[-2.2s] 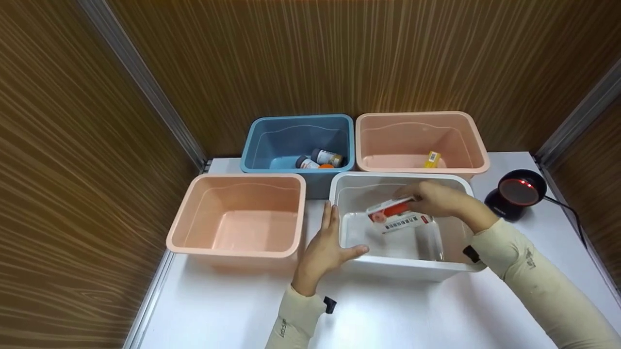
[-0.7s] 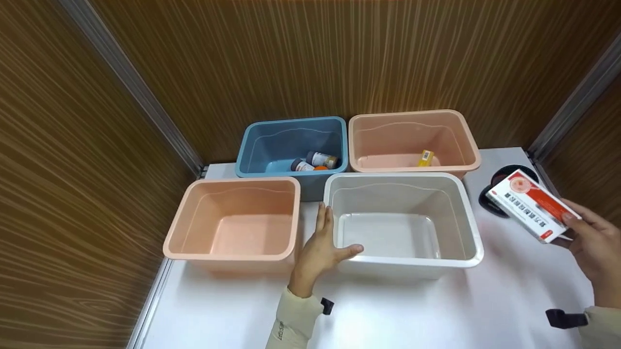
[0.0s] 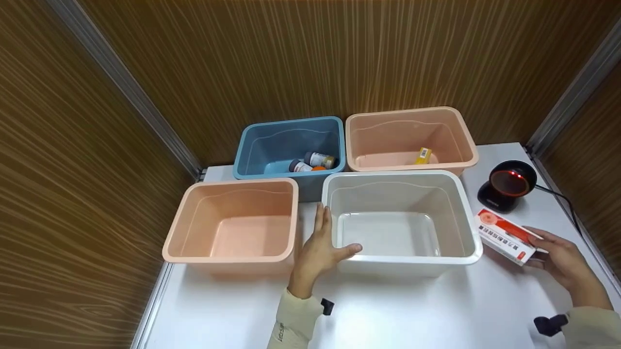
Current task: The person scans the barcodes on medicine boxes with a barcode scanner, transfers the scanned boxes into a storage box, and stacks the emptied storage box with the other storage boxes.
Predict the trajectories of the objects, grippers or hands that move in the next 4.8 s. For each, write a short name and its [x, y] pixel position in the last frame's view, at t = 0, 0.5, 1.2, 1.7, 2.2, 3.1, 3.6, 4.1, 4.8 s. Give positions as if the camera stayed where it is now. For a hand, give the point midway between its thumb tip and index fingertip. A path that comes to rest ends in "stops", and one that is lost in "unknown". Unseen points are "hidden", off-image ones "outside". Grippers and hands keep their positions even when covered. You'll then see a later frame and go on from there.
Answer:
red and white medicine box: [506, 237] [513, 209] [509, 231] [514, 216] [515, 211] [514, 220] [516, 226] [523, 216] [479, 157]
right hand: [528, 230] [541, 206] [534, 224] [544, 213] [534, 219] [544, 217] [546, 216] [554, 210] [514, 156]

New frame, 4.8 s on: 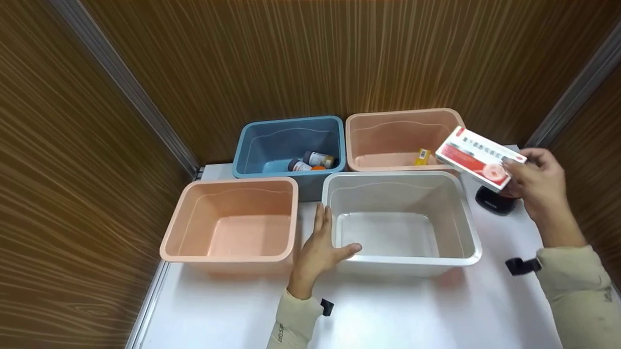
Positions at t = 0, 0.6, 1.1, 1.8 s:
red and white medicine box: [479, 159] [432, 118] [407, 132] [400, 153]
right hand: [514, 158] [452, 125] [417, 133] [414, 138]

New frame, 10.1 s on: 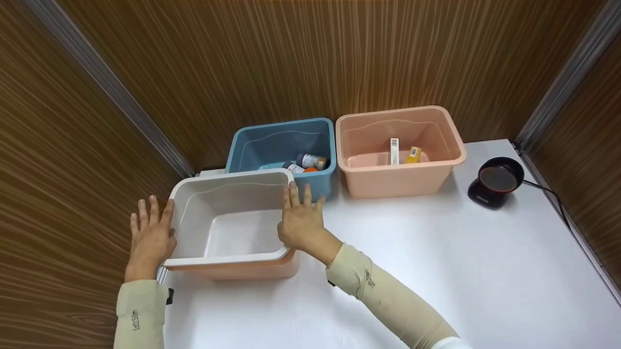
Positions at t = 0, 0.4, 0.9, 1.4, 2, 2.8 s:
left hand: [178, 212] [181, 214] [183, 213] [180, 211] [230, 225] [356, 221]
right hand: [288, 201] [290, 205] [291, 205] [291, 204] [336, 206] [408, 232]

